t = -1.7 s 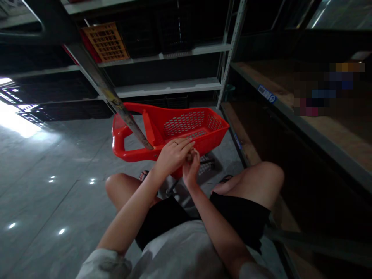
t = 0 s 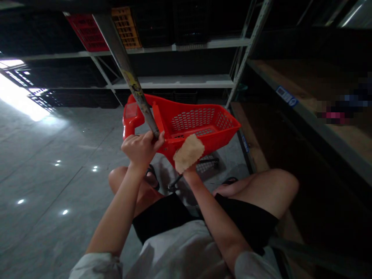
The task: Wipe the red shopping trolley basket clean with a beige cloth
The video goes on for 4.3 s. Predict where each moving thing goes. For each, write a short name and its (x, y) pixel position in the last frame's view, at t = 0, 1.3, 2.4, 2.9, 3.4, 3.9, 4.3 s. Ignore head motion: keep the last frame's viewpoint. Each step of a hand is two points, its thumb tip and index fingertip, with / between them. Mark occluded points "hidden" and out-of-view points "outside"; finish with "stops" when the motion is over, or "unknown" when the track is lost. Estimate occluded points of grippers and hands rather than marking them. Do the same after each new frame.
red shopping trolley: (183, 130) (187, 126) (190, 127) (189, 127) (191, 122) (189, 119) (192, 123)
beige cloth: (188, 153) (184, 153) (208, 147) (202, 149) (211, 139) (227, 120) (248, 84)
left hand: (160, 133)/(151, 143) (169, 131)/(159, 143) (175, 131)/(164, 142) (181, 130)/(169, 141) (195, 129)/(187, 137) (205, 130)/(201, 138) (223, 129)/(217, 136)
right hand: (178, 150)/(178, 144) (180, 159)/(184, 150) (209, 149)/(210, 144) (206, 144)/(210, 138) unknown

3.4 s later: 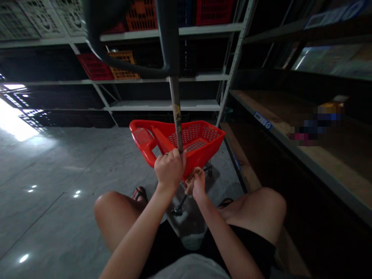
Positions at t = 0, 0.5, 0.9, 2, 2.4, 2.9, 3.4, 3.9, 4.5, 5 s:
red shopping trolley: (181, 146) (179, 143) (182, 146) (185, 144) (188, 139) (186, 126) (184, 120) (185, 123) (184, 126) (188, 128)
beige cloth: (200, 160) (211, 145) (225, 117) (202, 144) (224, 129) (194, 124) (189, 126) (193, 127) (194, 130) (224, 118)
left hand: (184, 152)/(178, 159) (193, 153)/(190, 160) (209, 153)/(205, 159) (172, 142)/(169, 144) (178, 138)/(173, 145) (185, 127)/(183, 131) (181, 125)/(182, 131) (184, 134)/(184, 138) (171, 129)/(177, 133) (178, 132)/(184, 136)

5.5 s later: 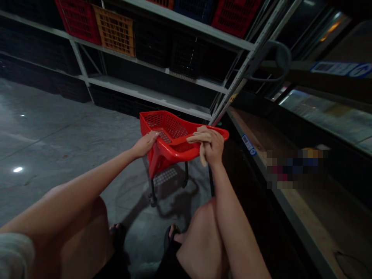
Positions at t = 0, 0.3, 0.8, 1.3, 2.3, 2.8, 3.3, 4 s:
red shopping trolley: (174, 139) (173, 138) (172, 137) (160, 141) (151, 143) (148, 143) stops
beige cloth: (201, 140) (196, 139) (188, 144) (186, 142) (198, 140) (202, 142) (195, 143) (185, 146)
left hand: (158, 132)/(162, 137) (161, 138)/(164, 137) (169, 137)/(169, 140) (170, 145)/(167, 146) (168, 152)/(161, 154) (166, 153)/(159, 155) (164, 156)/(162, 156) (158, 155)/(163, 158)
right hand: (205, 141)/(199, 134) (200, 140)/(194, 135) (190, 147)/(186, 139) (177, 149)/(172, 140) (195, 143)/(196, 136) (198, 149)/(201, 142) unknown

